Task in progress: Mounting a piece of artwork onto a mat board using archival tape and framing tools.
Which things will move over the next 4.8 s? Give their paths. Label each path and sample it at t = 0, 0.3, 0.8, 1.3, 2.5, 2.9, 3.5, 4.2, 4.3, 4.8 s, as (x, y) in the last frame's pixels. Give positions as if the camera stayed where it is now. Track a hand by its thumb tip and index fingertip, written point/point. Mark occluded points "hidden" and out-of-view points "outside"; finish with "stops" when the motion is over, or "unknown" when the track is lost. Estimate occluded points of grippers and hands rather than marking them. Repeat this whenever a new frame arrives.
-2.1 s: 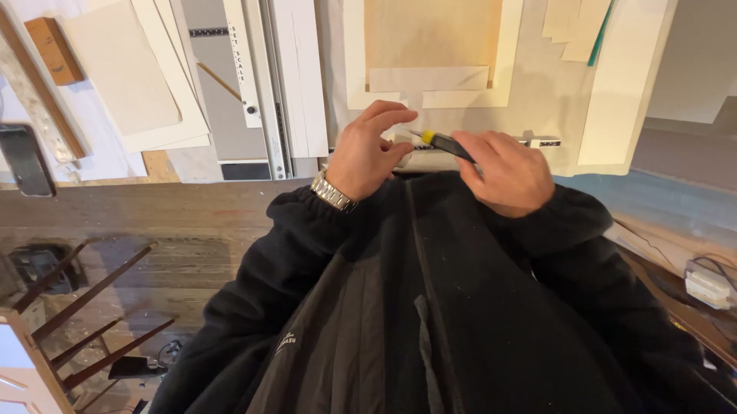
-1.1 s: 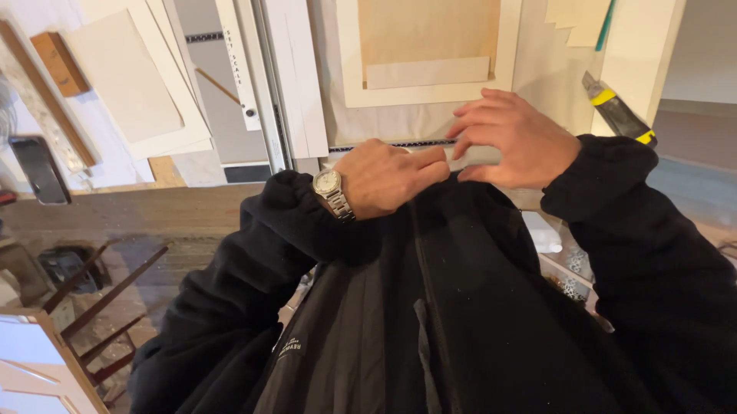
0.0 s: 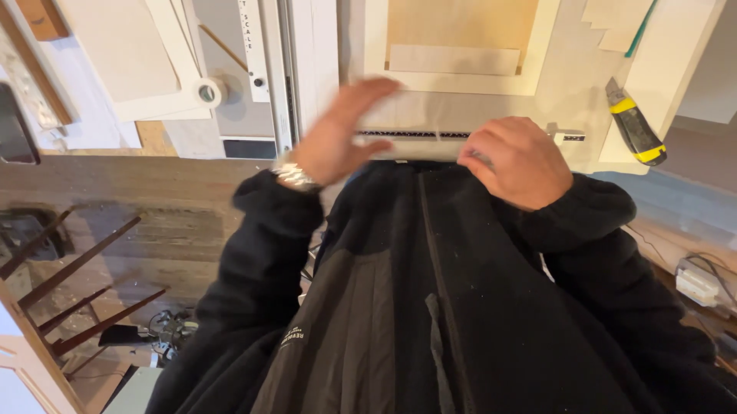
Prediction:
strip of translucent white tape: (447, 143) (470, 156) (515, 149) (488, 124) (480, 38) (482, 33) (474, 33) (471, 30) stops
left hand: (391, 149)/(399, 87) (426, 155)/(422, 146) (421, 164)/(417, 162) (417, 141)/(404, 137) (422, 86)/(408, 87) (425, 86)/(411, 87) (422, 76)/(406, 83) (425, 74)/(407, 81) (424, 74)/(407, 81) (424, 65)/(410, 72)
right hand: (464, 162)/(472, 157) (467, 169)/(473, 162) (478, 157)/(471, 137) (474, 138)/(475, 135) (477, 93)/(483, 90) (478, 93)/(485, 96) (470, 81)/(486, 90) (472, 74)/(485, 83) (472, 74)/(485, 83) (471, 67)/(485, 77)

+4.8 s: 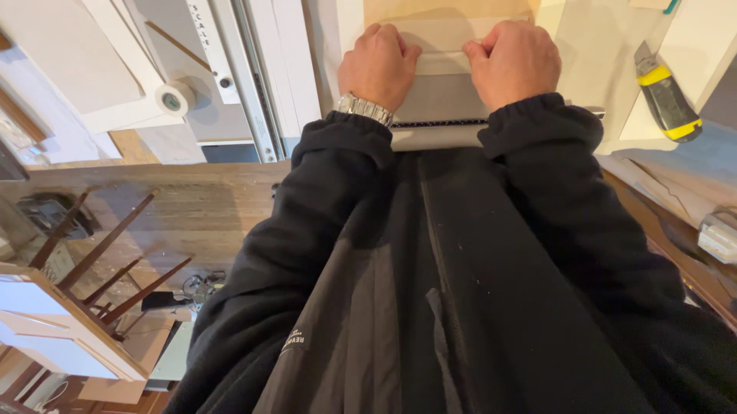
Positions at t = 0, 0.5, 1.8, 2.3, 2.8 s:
strip of translucent white tape: (442, 48) (438, 65) (400, 70) stops
left hand: (413, 45)/(397, 54) (413, 46)/(388, 52) (383, 56)/(363, 55) stops
right hand: (469, 42)/(486, 53) (462, 43)/(502, 43) (437, 54)/(485, 45) (408, 62)/(446, 35) (478, 55)/(535, 29)

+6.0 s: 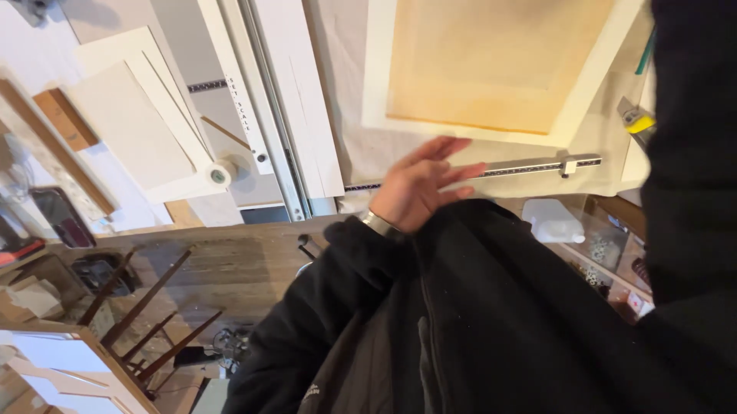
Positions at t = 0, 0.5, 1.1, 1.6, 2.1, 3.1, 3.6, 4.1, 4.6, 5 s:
cream mat board with tan artwork: (489, 63) (459, 79) (458, 73) (459, 99) stops
cream paper strip: hidden hidden (647, 47) (669, 42) (695, 36) (454, 146) (456, 145) (456, 150) (455, 158) (455, 170)
left hand: (439, 166)/(456, 136) (443, 175)/(452, 149) (442, 170)/(450, 152) (446, 174)/(454, 160) (416, 178)/(420, 161) (407, 137)/(402, 128) (406, 134)/(398, 128) (403, 133)/(394, 126) (404, 135)/(392, 118) (392, 129)/(370, 116)

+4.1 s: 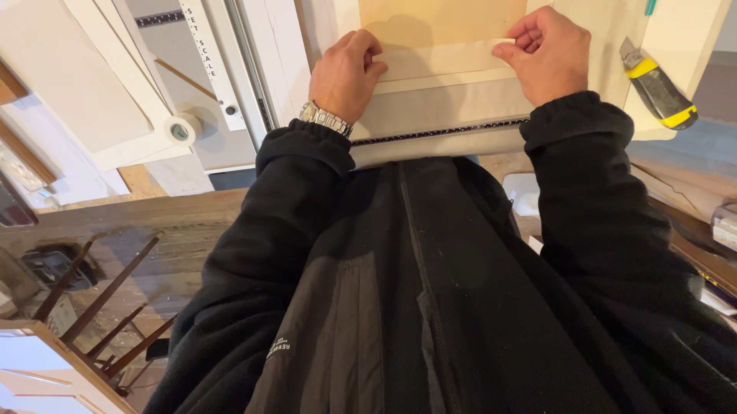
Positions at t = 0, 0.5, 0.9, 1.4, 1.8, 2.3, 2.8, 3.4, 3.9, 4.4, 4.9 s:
roll of white tape: (182, 130) (182, 130) (182, 130) (182, 130) (199, 133) (199, 132) (193, 134) (408, 159) (419, 163) (419, 174) (403, 171)
cream paper strip: (440, 60) (441, 62) (436, 75) stops
left hand: (382, 64)/(371, 55) (382, 65)/(368, 44) (369, 57)/(343, 40) (309, 77)/(285, 66) (206, 148)/(199, 137) (268, 133)/(254, 114) (210, 151)/(192, 138) (393, 164)/(391, 149) (415, 173)/(412, 158) (424, 180)/(424, 144) (411, 165)/(411, 155)
right hand: (498, 49)/(514, 38) (498, 52)/(526, 39) (534, 38)/(554, 32) (559, 40)/(571, 37) (581, 53)/(591, 58) (564, 60)/(570, 61) (553, 64)/(560, 65) (421, 172)/(425, 115) (439, 161)/(451, 152) (441, 142)/(446, 132) (474, 110)/(477, 106)

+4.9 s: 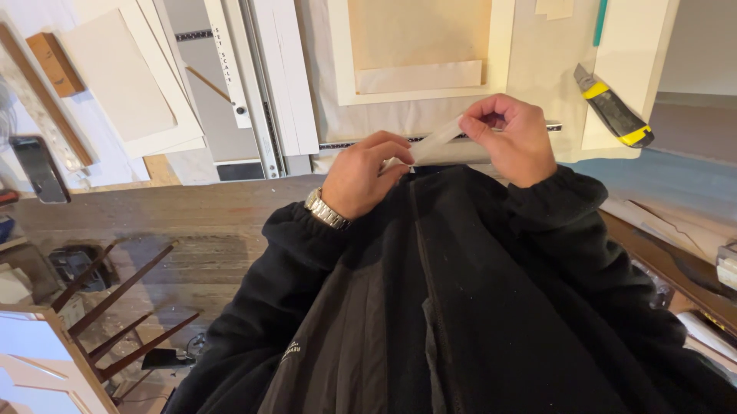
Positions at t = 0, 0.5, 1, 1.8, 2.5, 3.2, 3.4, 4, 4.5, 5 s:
yellow and black utility knife: (615, 109) (600, 102) (593, 122) (445, 140) (624, 84) (604, 105) stops
roll of white tape: (394, 167) (394, 167) (401, 158) (400, 155) (300, 141) (217, 129) stops
strip of translucent white tape: (438, 138) (406, 142) (411, 113) (413, 111) (419, 134) (425, 158) (431, 166) (425, 160) (418, 154) (419, 164)
left hand: (404, 167)/(404, 158) (403, 154)/(418, 131) (409, 146)/(420, 111) (411, 150)/(422, 114) (232, 116)/(219, 89) (422, 192)/(426, 166) (415, 191)/(422, 162) (408, 175)/(408, 154) (397, 161)/(394, 133) (413, 163)/(411, 130)
right hand: (463, 122)/(467, 120) (583, 116)/(612, 93) (580, 127)/(588, 114) (457, 153)/(446, 125) (619, 105)/(626, 93) (438, 187)/(420, 140) (446, 181)/(447, 167) (440, 168)/(443, 158) (440, 149)/(443, 132) (430, 177)/(422, 155)

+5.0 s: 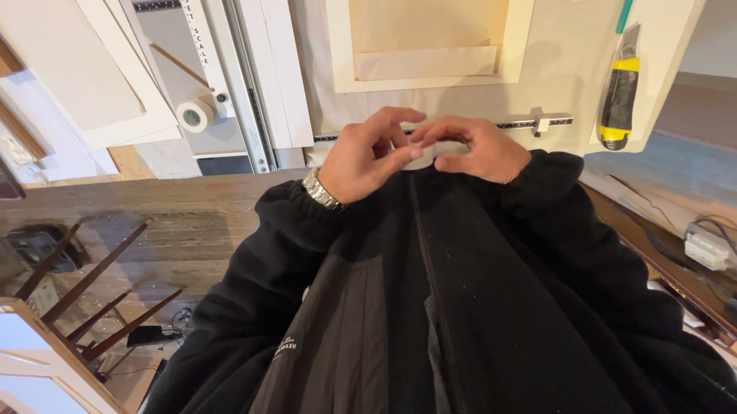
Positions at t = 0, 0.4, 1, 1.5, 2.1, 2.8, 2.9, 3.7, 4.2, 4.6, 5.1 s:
strip of translucent white tape: (423, 154) (415, 136) (421, 101) (420, 70) (421, 71) (421, 75) (420, 74) (420, 72) (420, 76) (393, 78) (393, 78)
left hand: (418, 154)/(416, 118) (394, 143)/(390, 112) (398, 104)/(388, 104) (397, 71)/(386, 73) (399, 74)/(385, 76) (404, 81)/(385, 82) (403, 79)/(385, 81) (403, 73)/(388, 71) (402, 76)/(383, 69) (376, 77)/(352, 67) (375, 75)/(350, 70)
right hand: (435, 169)/(425, 143) (437, 141)/(442, 140) (445, 101)/(450, 101) (445, 74)/(458, 77) (444, 75)/(459, 80) (442, 80)/(458, 88) (441, 79)/(459, 87) (440, 71)/(460, 79) (441, 74)/(462, 82) (446, 75)/(494, 74) (401, 79)/(439, 62)

